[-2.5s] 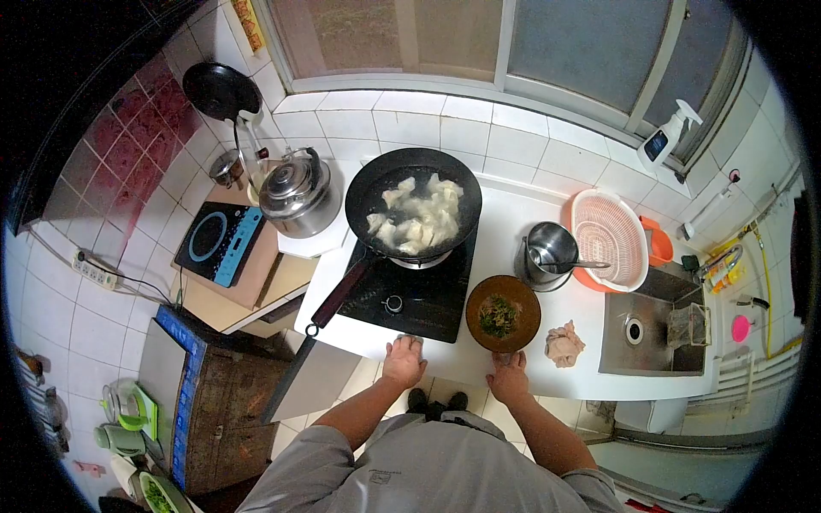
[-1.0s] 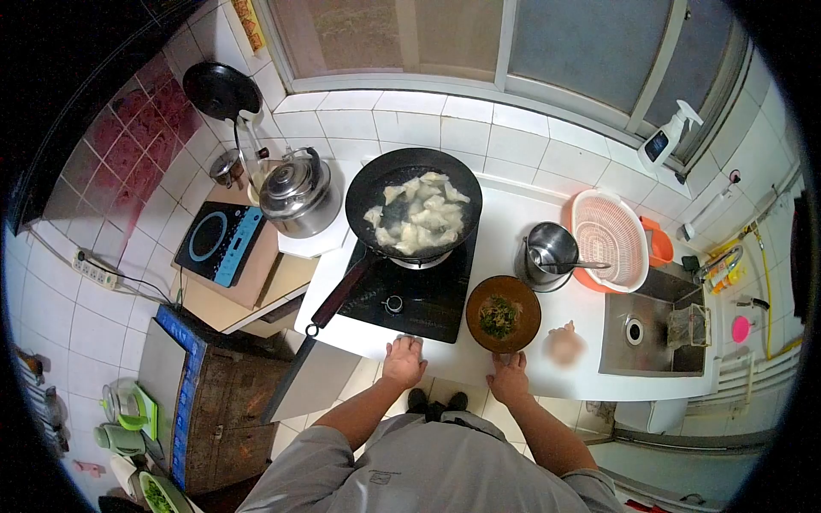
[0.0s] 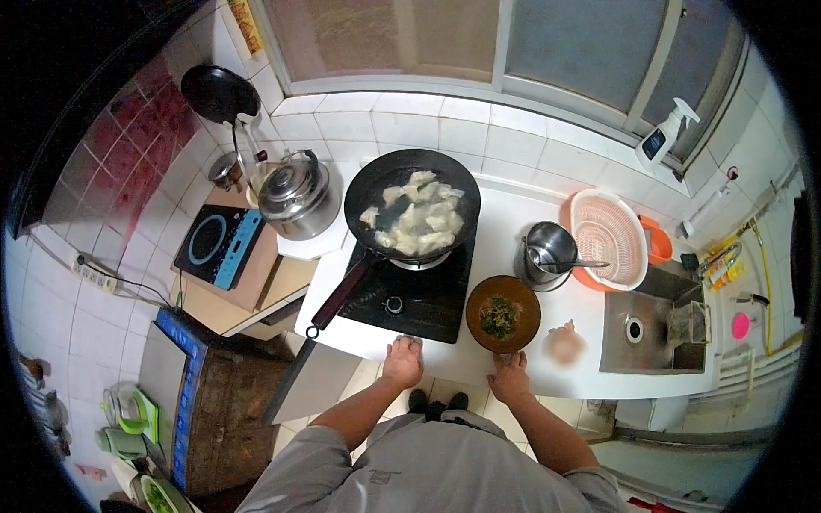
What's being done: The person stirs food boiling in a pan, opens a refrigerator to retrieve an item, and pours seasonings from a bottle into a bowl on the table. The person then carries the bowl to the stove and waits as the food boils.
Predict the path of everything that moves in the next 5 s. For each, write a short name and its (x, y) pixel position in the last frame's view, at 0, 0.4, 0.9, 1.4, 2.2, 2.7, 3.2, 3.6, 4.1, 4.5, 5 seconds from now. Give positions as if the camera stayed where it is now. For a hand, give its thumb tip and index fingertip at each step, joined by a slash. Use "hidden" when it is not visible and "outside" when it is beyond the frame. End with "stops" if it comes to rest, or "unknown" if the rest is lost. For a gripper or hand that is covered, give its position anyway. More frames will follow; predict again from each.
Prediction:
left hand: (418, 362)/(416, 344) (460, 334)/(460, 330) outside outside (472, 422)/(481, 417) (419, 362)/(423, 349) (420, 369)/(421, 347) (419, 370)/(418, 347) stops

